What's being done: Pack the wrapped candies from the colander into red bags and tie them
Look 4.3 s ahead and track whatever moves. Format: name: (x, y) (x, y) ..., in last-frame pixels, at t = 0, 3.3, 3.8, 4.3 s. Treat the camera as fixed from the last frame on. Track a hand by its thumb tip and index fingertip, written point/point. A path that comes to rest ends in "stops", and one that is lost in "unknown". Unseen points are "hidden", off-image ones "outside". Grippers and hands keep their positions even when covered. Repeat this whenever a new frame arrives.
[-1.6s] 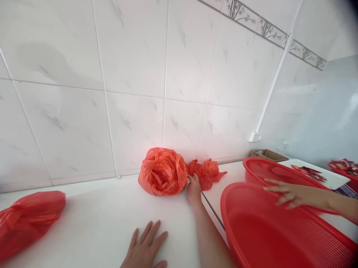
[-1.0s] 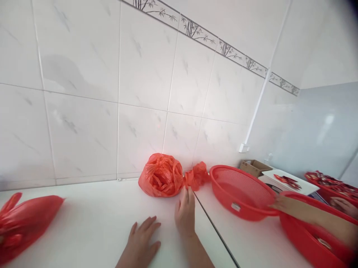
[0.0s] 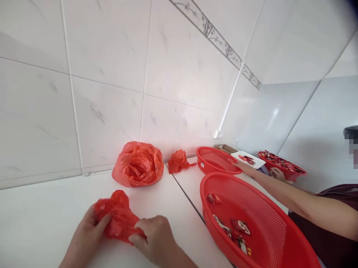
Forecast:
red plastic bag: (117, 218) hidden hidden (138, 226)

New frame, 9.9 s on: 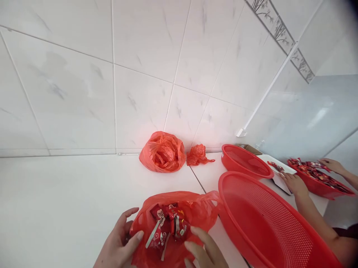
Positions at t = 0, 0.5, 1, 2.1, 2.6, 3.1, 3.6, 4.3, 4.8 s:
red plastic bag: (173, 227) (178, 223) (173, 209) (170, 222) (169, 228) (173, 222) (169, 222) (179, 230) (83, 216)
handful of wrapped candies: (168, 225) (174, 216) (178, 207) hidden hidden hidden hidden hidden hidden
left hand: (143, 226)/(139, 210) (151, 210)/(147, 184) (142, 177)/(149, 156) (157, 171)/(156, 160) (175, 194)/(185, 184) (167, 178)/(169, 184) (165, 181)/(167, 187) (191, 236)/(195, 209) unknown

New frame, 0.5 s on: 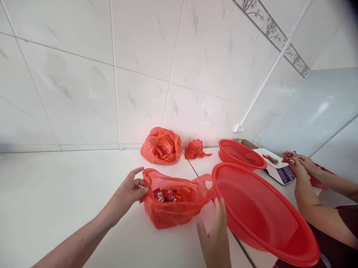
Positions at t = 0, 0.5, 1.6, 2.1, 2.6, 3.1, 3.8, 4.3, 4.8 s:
red plastic bag: (173, 201) (169, 192) (163, 191) (163, 197) (167, 194) (165, 197) (173, 203) (95, 196) (37, 191)
handful of wrapped candies: (169, 196) (174, 190) hidden hidden hidden hidden hidden hidden hidden
left hand: (150, 190)/(147, 172) (143, 164)/(148, 148) (153, 155)/(152, 146) (169, 175)/(176, 166) (163, 164)/(164, 168) (161, 167)/(163, 171) (182, 208)/(187, 189) unknown
right hand: (201, 217)/(217, 199) (206, 192)/(205, 180) (190, 152)/(181, 158) (170, 155)/(169, 169) (180, 160)/(167, 166) (175, 165)/(168, 158) (185, 167)/(184, 168) (187, 169)/(184, 170) (185, 164)/(187, 158)

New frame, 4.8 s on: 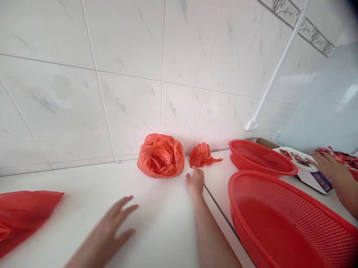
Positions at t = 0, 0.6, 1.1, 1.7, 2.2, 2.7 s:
red plastic bag: (202, 156) (202, 159) (178, 227) (161, 213) (191, 188) hidden
red plastic bag: hidden hidden (156, 196) (138, 197) (112, 179) (130, 167)
right hand: (190, 174)/(193, 167) (193, 174)/(196, 165) (144, 242)/(137, 235) (179, 205)/(178, 200) (206, 193)/(206, 191) unknown

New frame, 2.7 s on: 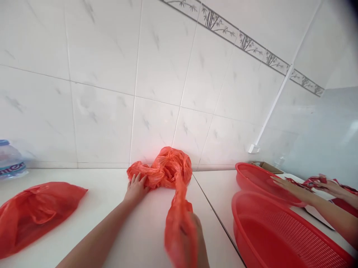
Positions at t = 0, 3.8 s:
left hand: (148, 187)/(149, 176) (168, 235)/(174, 231)

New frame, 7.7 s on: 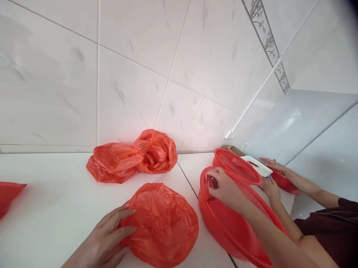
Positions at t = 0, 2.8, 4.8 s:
red plastic bag: (161, 223) (162, 237) (165, 224)
handful of wrapped candies: (213, 181) (164, 233) hidden
left hand: (126, 240)/(134, 232) (123, 225)/(127, 204) (149, 175)/(146, 165)
right hand: (213, 188)/(208, 185) (214, 250)/(210, 238) (192, 183)/(187, 165)

